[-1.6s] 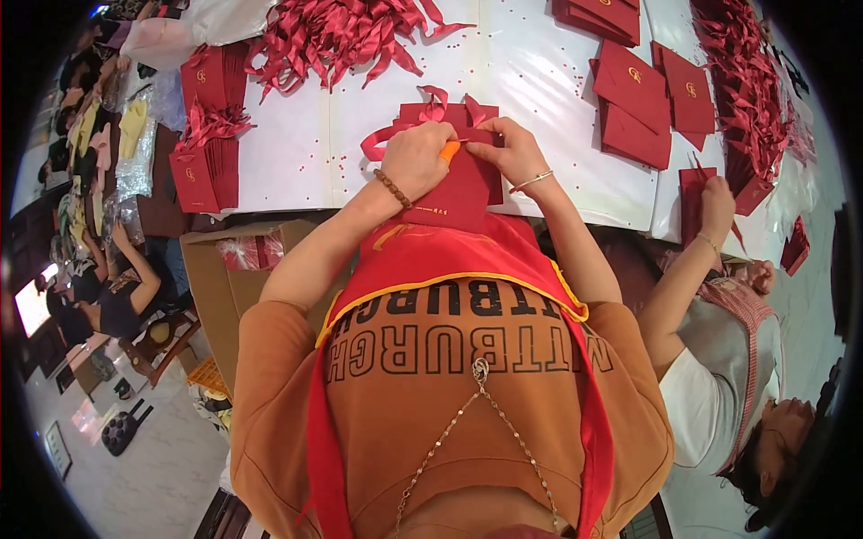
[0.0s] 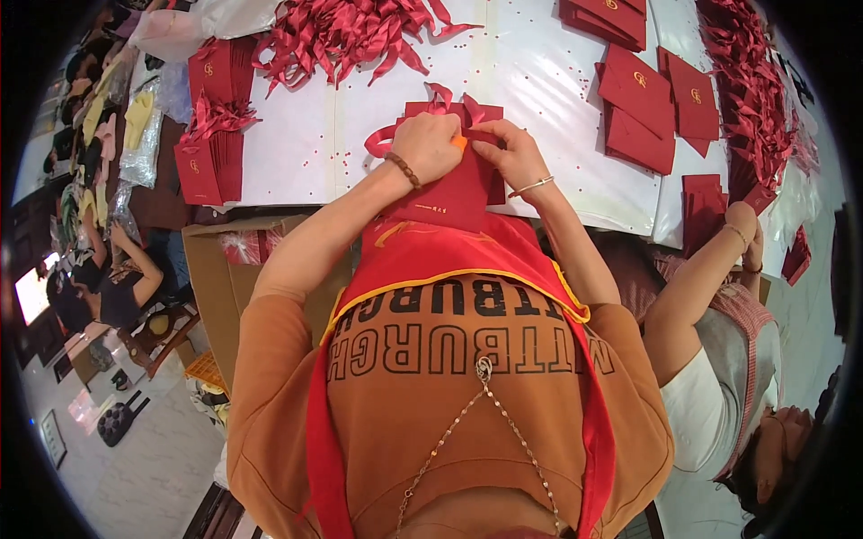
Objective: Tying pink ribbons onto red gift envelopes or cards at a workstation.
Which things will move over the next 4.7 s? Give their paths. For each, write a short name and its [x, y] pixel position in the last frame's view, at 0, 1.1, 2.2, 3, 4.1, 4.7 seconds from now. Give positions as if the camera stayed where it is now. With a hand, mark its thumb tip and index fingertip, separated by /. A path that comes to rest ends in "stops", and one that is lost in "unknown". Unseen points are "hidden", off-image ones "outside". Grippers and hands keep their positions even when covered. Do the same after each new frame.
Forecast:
red paper gift bag with gold logo: [442, 179] [425, 181] [421, 181] [414, 167] [280, 161] [272, 160]
pink satin ribbon: [380, 139] [404, 184] [411, 179] [432, 118] hidden hidden
left hand: [462, 140]/[451, 141] [448, 136]/[441, 142] [444, 115]/[444, 110] [389, 47]/[400, 53] [306, 96]/[304, 86] [356, 130]/[366, 118]
right hand: [477, 146]/[473, 130] [460, 152]/[465, 138] [459, 156]/[459, 139] [452, 151]/[454, 120] [468, 124]/[468, 109] [453, 142]/[457, 110]

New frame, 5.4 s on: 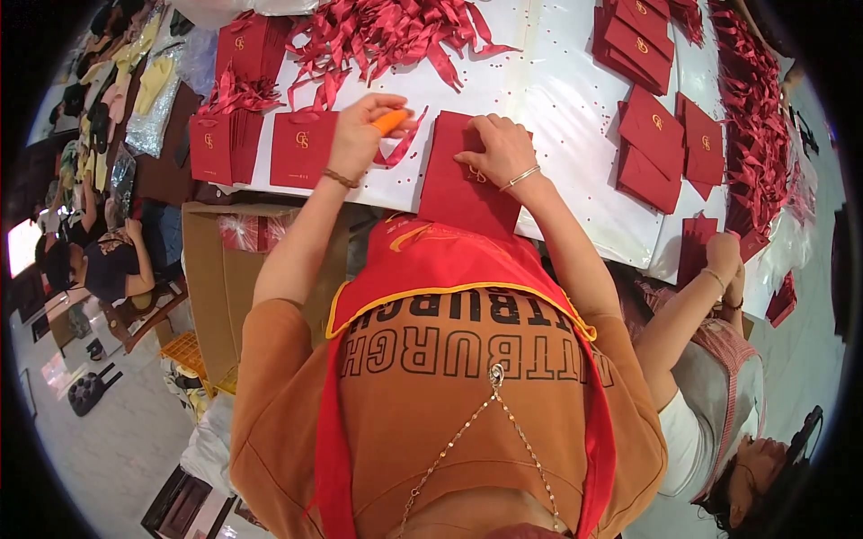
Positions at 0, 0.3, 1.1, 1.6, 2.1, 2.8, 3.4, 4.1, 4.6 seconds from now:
red paper gift bag with gold logo: [472, 175] [472, 177] [472, 180] [476, 187] [472, 186] [468, 184] [474, 177] [471, 185] [474, 194]
pink satin ribbon: [396, 151] [430, 120] [421, 117] [415, 114] [432, 160] [430, 154] [417, 150] [406, 147] [414, 157]
left hand: [401, 114]/[404, 102] [444, 139]/[437, 134] [450, 142]/[449, 138] [463, 144]/[462, 134] [460, 131]/[451, 124] [471, 98]/[465, 105] [419, 92]/[413, 97] [480, 134]/[483, 128] [489, 161]/[490, 152]
right hand: [461, 157]/[475, 131] [464, 154]/[474, 128] [464, 152]/[468, 131] [473, 155]/[468, 138] [480, 158]/[485, 144] [466, 160]/[469, 146] [473, 153]/[481, 137] [506, 166]/[513, 155] [503, 165]/[511, 153]

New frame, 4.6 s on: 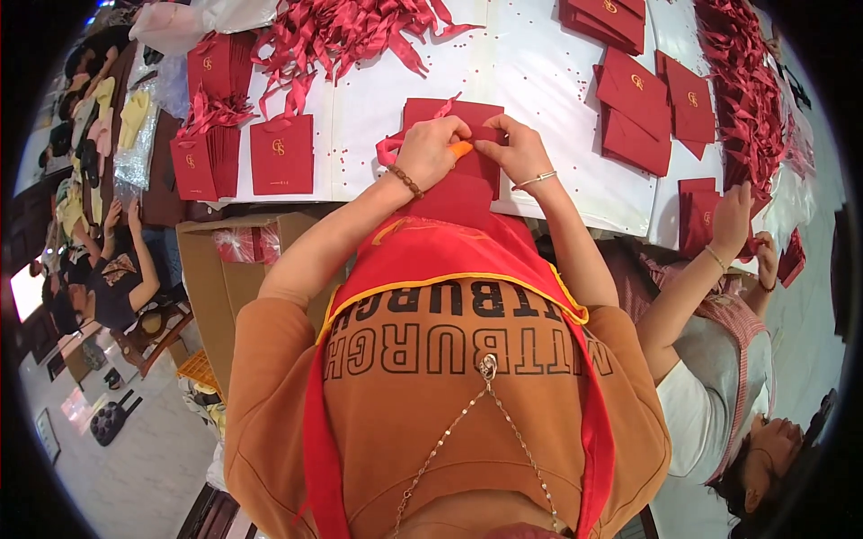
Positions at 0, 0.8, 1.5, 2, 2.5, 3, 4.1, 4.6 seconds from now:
red paper gift bag with gold logo: [452, 178] [447, 178] [446, 180] [426, 179] [426, 174] [419, 173] [459, 156] [454, 160]
pink satin ribbon: [387, 148] [381, 148] [382, 148] [384, 179] [404, 168] [424, 132] [425, 87] [425, 87]
left hand: [463, 142]/[463, 133] [452, 136]/[457, 133] [457, 134]/[463, 128] [448, 126]/[440, 132] [452, 96]/[451, 101] [427, 36]/[436, 37] [412, 75]/[412, 69] [379, 99]/[376, 93]
right hand: [478, 144]/[486, 131] [475, 144]/[477, 129] [475, 146]/[475, 130] [461, 151]/[459, 129] [464, 152]/[465, 133] [459, 166]/[460, 140] [504, 120]/[517, 102] [453, 131]/[455, 114]

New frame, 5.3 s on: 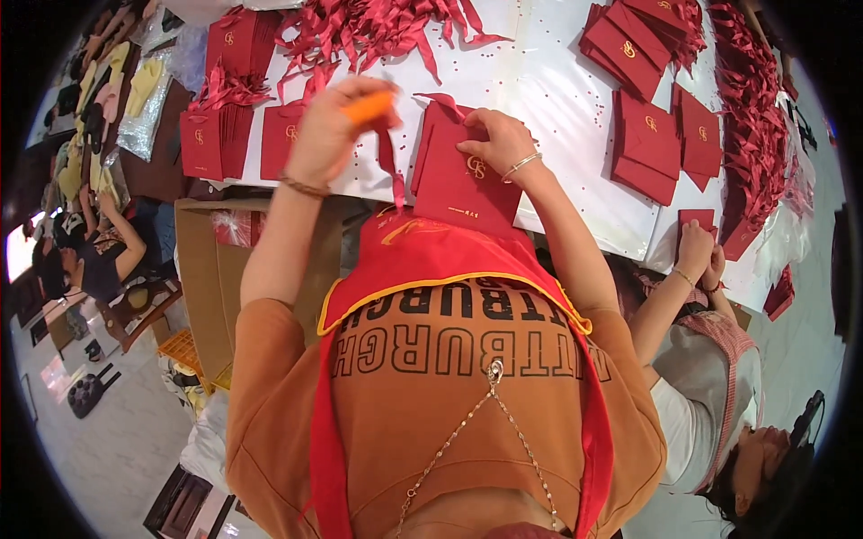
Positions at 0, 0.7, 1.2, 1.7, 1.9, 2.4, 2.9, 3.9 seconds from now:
red paper gift bag with gold logo: [469, 172] [469, 177] [464, 179] [458, 182] [459, 180] [464, 179] [464, 176] [457, 185]
pink satin ribbon: [388, 159] [398, 188] [415, 171] [406, 176] [410, 174] [422, 152] [387, 142] [440, 138]
left hand: [379, 96]/[390, 91] [444, 138]/[440, 135] [455, 125]/[444, 120] [447, 134]/[435, 135] [458, 111]/[452, 117] [430, 162]/[424, 112] [322, 169]/[335, 137] [451, 122]/[455, 110]
right hand: [463, 145]/[470, 125] [464, 150]/[465, 125] [463, 149]/[471, 128] [454, 155]/[463, 138] [450, 154]/[458, 140] [465, 141]/[466, 122] [464, 142]/[466, 123] [494, 163]/[500, 144]

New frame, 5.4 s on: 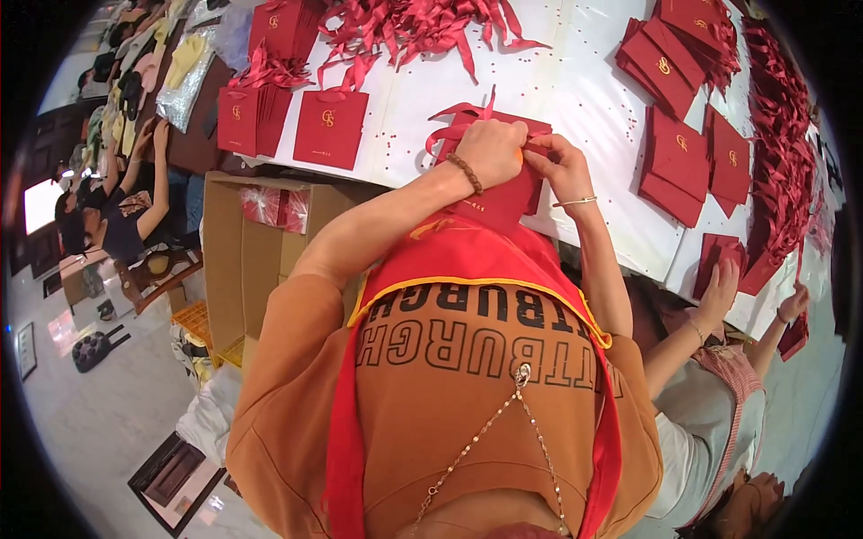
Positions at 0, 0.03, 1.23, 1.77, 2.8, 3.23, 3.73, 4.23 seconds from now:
red paper gift bag with gold logo: [492, 186] [492, 186] [474, 185] [476, 179] [460, 173] [472, 155] [370, 132] [330, 131]
pink satin ribbon: [442, 137] [441, 137] [440, 183] [462, 173] [475, 147] [495, 125] [412, 82] hidden
left hand: [515, 147]/[517, 145] [514, 146]/[515, 144] [500, 144]/[494, 143] [507, 112]/[501, 118] [510, 99]/[495, 109] [437, 57]/[442, 55] [359, 101]/[344, 81] [307, 101]/[295, 90]
right hand: [528, 157]/[528, 148] [527, 156]/[527, 146] [515, 166]/[512, 152] [514, 166]/[514, 156] [495, 164]/[504, 135] [505, 155]/[518, 132] [461, 130]/[466, 104] [500, 137]/[498, 125]

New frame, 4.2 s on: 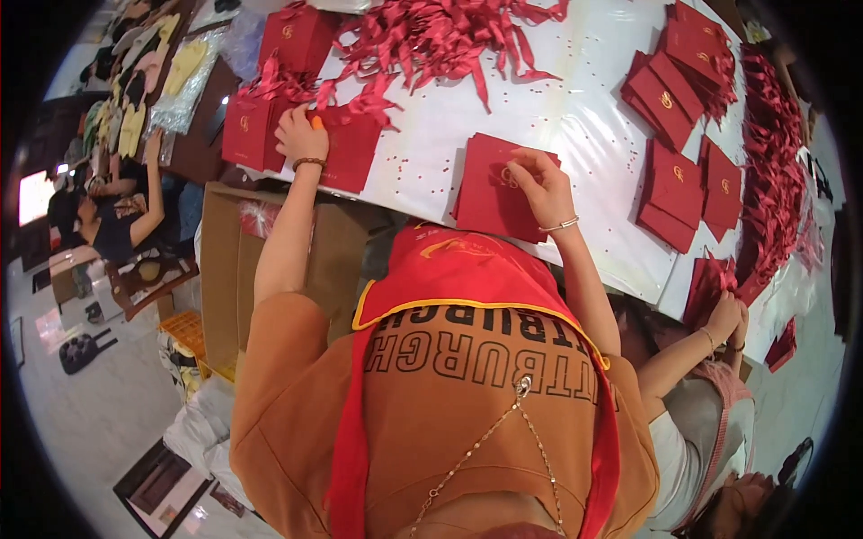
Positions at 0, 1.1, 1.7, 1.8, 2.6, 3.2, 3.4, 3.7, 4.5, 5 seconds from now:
red paper gift bag with gold logo: [504, 187] [504, 187] [503, 198] [505, 198] [506, 205] stops
pink satin ribbon: hidden [441, 170] [449, 134] [450, 134] [453, 136] [453, 142] [457, 132] [458, 190] [462, 174] [451, 193]
left hand: [318, 115]/[307, 103] [409, 115]/[420, 124] [482, 156]/[485, 153] [488, 158]/[489, 152] [496, 164]/[498, 159] [497, 168]/[500, 161] [506, 164]/[501, 155] [495, 157]/[484, 156] [448, 118]/[431, 117] [495, 165]/[487, 163]
right hand: [514, 168]/[513, 156] [507, 163]/[512, 149] [501, 172]/[511, 154] [506, 169]/[514, 157] [508, 184]/[509, 160] [508, 178]/[508, 158] [510, 180]/[513, 161] [506, 187]/[511, 170] [506, 179]/[511, 164] [527, 173]/[532, 170]

